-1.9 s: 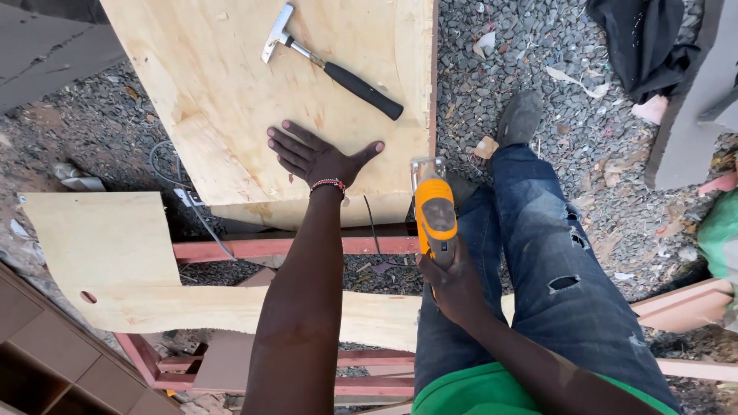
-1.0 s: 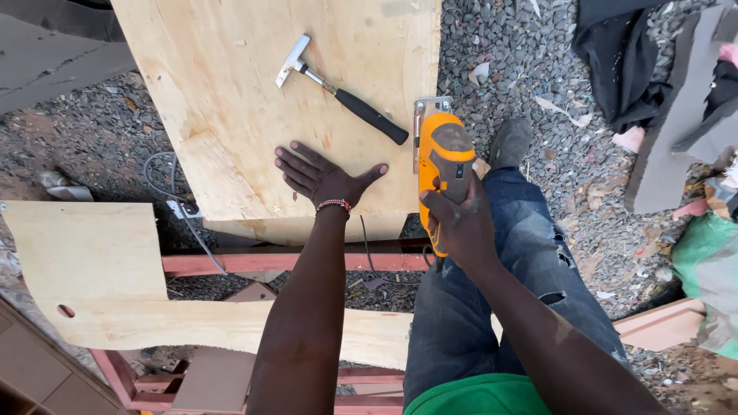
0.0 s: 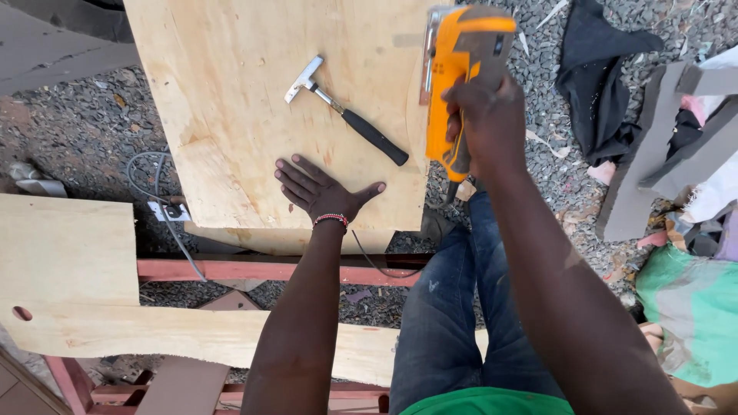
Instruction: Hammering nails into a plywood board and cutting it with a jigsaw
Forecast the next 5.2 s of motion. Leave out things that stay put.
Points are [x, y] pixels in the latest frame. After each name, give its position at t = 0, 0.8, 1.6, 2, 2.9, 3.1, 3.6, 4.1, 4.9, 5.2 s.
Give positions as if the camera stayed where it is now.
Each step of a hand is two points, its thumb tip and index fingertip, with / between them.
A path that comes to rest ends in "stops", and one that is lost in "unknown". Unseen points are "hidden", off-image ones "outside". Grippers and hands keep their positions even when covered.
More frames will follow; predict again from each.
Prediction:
orange jigsaw: [465, 75] [470, 27] [502, 142] [464, 136] [453, 62] [456, 63] [453, 84] outside outside outside
left hand: [385, 184]/[293, 158] [388, 187]/[299, 156] [384, 186]/[293, 154] [373, 36]/outside outside outside outside outside outside outside
right hand: [451, 91]/[459, 90] [498, 17]/[499, 23] [482, 160]/[488, 156] [451, 182]/[460, 170] [439, 111]/[447, 92] [440, 108]/[448, 91] [437, 131]/[446, 122] outside outside outside

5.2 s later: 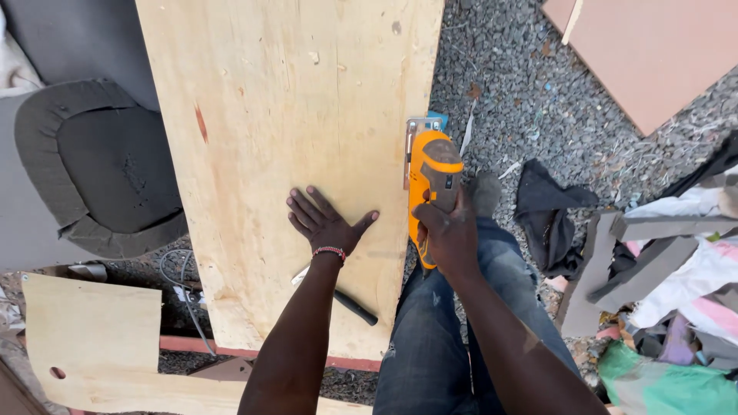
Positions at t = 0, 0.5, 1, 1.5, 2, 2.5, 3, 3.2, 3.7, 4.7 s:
orange jigsaw: [432, 184] [461, 48] outside outside outside outside hidden hidden hidden hidden
left hand: [378, 214]/[309, 188] [379, 216]/[312, 191] [383, 215]/[303, 190] outside outside outside outside outside outside outside
right hand: [422, 207]/[425, 193] [446, 62]/[447, 55] outside outside outside outside unknown

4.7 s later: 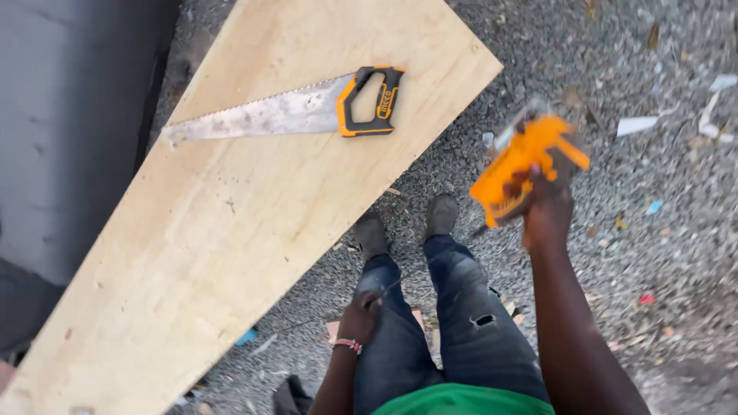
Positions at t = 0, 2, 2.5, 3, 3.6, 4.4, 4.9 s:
orange jigsaw: [528, 165] hidden outside outside [78, 413] outside outside
left hand: [379, 297]/[378, 292] outside unknown

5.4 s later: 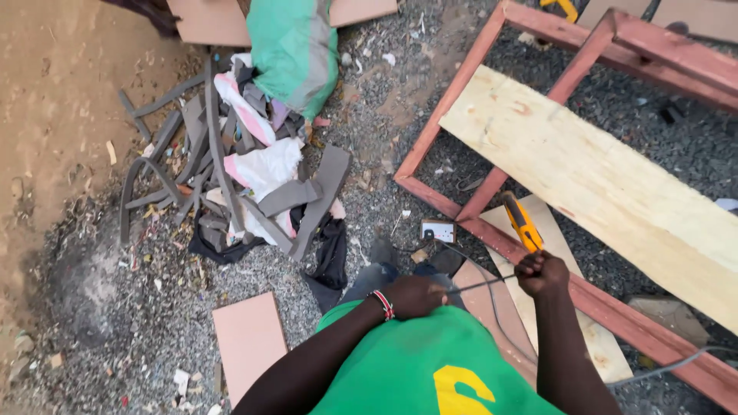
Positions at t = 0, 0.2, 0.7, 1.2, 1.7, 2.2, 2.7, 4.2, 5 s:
left hand: [445, 294]/[443, 303] [432, 290]/[432, 291] [402, 284]/[406, 276] [381, 258]/[384, 251] [364, 263]/[371, 258] [370, 331]/[376, 322] outside/[337, 407] [419, 363]/[415, 354] outside
right hand: [543, 249]/[544, 252] [553, 250]/[551, 249] [511, 241]/[507, 244] [483, 266]/[475, 263] [427, 380]/[425, 372] outside outside outside outside

